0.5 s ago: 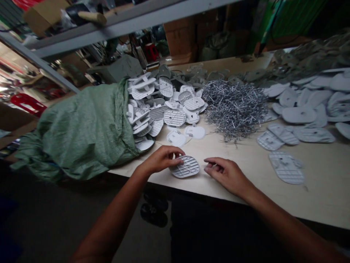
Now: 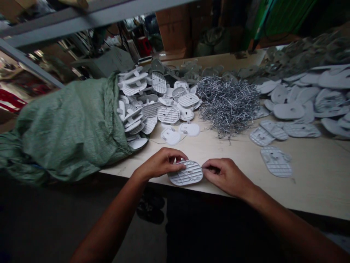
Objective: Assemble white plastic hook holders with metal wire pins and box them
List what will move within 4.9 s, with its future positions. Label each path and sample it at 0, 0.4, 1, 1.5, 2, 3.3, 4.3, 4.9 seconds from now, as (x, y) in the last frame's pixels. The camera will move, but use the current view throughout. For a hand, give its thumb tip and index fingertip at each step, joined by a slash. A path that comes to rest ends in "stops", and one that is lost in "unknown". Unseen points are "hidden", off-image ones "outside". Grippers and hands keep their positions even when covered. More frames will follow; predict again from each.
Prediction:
white ribbed plastic base plate: (185, 172) (189, 177) (196, 180) (197, 186) (200, 179) (198, 176) (196, 173) (208, 168)
white plastic cover plate with hole: (276, 161) (276, 161) (276, 161) (276, 161) (276, 161) (284, 154) (282, 164) (237, 175)
left hand: (186, 168)/(187, 163) (191, 170)/(193, 166) (199, 172)/(199, 165) (203, 176)/(202, 171) (212, 177)/(213, 180) (197, 161)/(208, 156) (193, 158)/(202, 151) (206, 154)/(211, 147)
right hand: (203, 171)/(200, 174) (208, 175)/(207, 181) (213, 174)/(216, 181) (238, 186)/(243, 193) (230, 178)/(222, 159) (276, 157)/(288, 150) (278, 162)/(296, 149) (239, 183)/(234, 156)

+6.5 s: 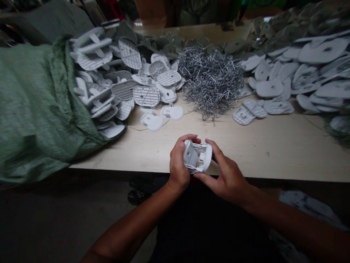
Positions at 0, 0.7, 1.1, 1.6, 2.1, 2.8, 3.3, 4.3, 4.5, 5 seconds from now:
white ribbed plastic base plate: (190, 155) (188, 152) (186, 156) (180, 142) (180, 142) (185, 141) stops
white plastic cover plate with hole: (206, 156) (199, 152) (195, 150) (181, 133) stops
bent metal wire pin: hidden hidden hidden hidden (231, 99) (227, 121) (188, 161) (182, 156) stops
left hand: (183, 142)/(195, 138) (182, 140)/(190, 135) (191, 145)/(189, 132) (175, 147)/(171, 130) (159, 143)/(158, 137) (178, 145)/(176, 129) (189, 160)/(185, 168) (179, 154)/(180, 159) (179, 153)/(181, 158) (179, 152)/(176, 148)
right hand: (197, 174)/(206, 138) (191, 172)/(194, 137) (201, 159)/(189, 137) (222, 112)/(226, 117) (233, 92)/(239, 97) (224, 126)/(226, 129) (192, 168)/(193, 172) (184, 155)/(187, 154) (184, 154)/(188, 154) (185, 153)/(192, 152)

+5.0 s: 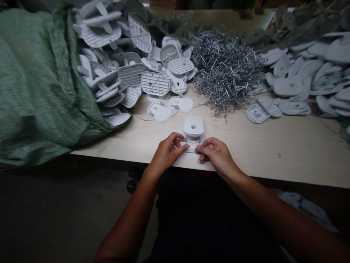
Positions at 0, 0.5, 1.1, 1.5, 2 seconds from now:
white ribbed plastic base plate: (193, 135) (193, 135) (202, 146) (203, 146) (204, 143)
white plastic cover plate with hole: (194, 126) (194, 126) (203, 136) stops
bent metal wire pin: (192, 148) (193, 147) (201, 154) (203, 153) (204, 149)
left hand: (189, 146)/(185, 141) (191, 144)/(188, 139) (196, 150)/(201, 138) (194, 149)/(201, 138) (195, 146)/(201, 139)
right hand: (196, 148)/(202, 147) (197, 145)/(206, 145) (205, 152)/(215, 154) (209, 148)/(217, 150) (213, 149)/(212, 138)

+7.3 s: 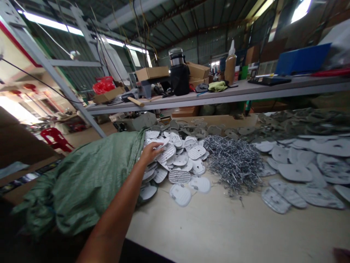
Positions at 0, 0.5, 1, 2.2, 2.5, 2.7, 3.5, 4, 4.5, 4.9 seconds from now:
white ribbed plastic base plate: (157, 144) (152, 142) (194, 183) (213, 231) (213, 232) (216, 235) (219, 232) stops
white plastic cover plate with hole: (275, 200) (275, 200) (275, 200) (275, 197) (280, 216) (285, 231) (266, 232) (246, 243) (251, 243) (250, 244)
left hand: (164, 148)/(163, 144) (152, 146)/(152, 143) (186, 183)/(187, 179) (208, 211)/(220, 210) (208, 212)/(220, 211) (213, 217)/(223, 211) (216, 213)/(224, 205) (220, 218)/(224, 207) (216, 213)/(220, 203) (217, 216)/(221, 204)

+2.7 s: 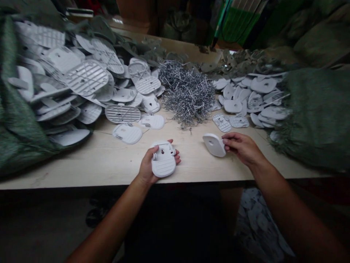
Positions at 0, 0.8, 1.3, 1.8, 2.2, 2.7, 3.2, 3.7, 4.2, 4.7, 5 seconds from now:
white ribbed plastic base plate: (164, 159) (166, 157) (165, 158) (163, 155) (163, 156) (167, 159) (166, 163) (165, 162) (155, 156) (165, 162) (172, 164)
white plastic cover plate with hole: (214, 145) (202, 148) (186, 158) (190, 157) (189, 158) (182, 157) (180, 162) (175, 159) (160, 149) (168, 154) (173, 155)
left hand: (160, 147)/(172, 142) (163, 143)/(173, 136) (166, 146)/(173, 137) (161, 142)/(168, 134) (162, 144)/(169, 135) (159, 143)/(173, 137) (160, 147)/(173, 143) (164, 151)/(171, 143) (155, 150)/(148, 137) (162, 167)/(161, 145) (153, 167)/(146, 145)
right hand: (221, 141)/(221, 139) (198, 157)/(203, 136) (182, 170)/(184, 142) (183, 172)/(189, 141) (181, 175)/(188, 141) (175, 177)/(184, 142) (174, 181)/(180, 146) (169, 180)/(171, 146) (188, 144)/(190, 128) (200, 124)/(197, 123) (202, 123)/(199, 122)

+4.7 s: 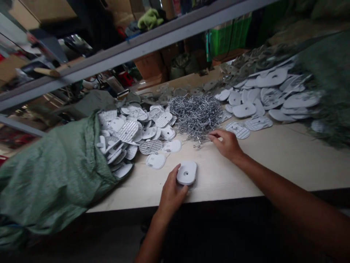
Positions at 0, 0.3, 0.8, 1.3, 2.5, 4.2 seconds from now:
white ribbed plastic base plate: (186, 180) (194, 182) stops
left hand: (185, 185)/(181, 165) (177, 186)/(170, 167) (168, 184)/(167, 179) (168, 184)/(167, 177) (167, 189)/(169, 185) (185, 185)/(180, 171)
right hand: (209, 138)/(207, 139) (212, 137)/(209, 137) (215, 143)/(213, 139) (214, 146)/(210, 144) (210, 138)/(212, 142) (216, 137)/(215, 137)

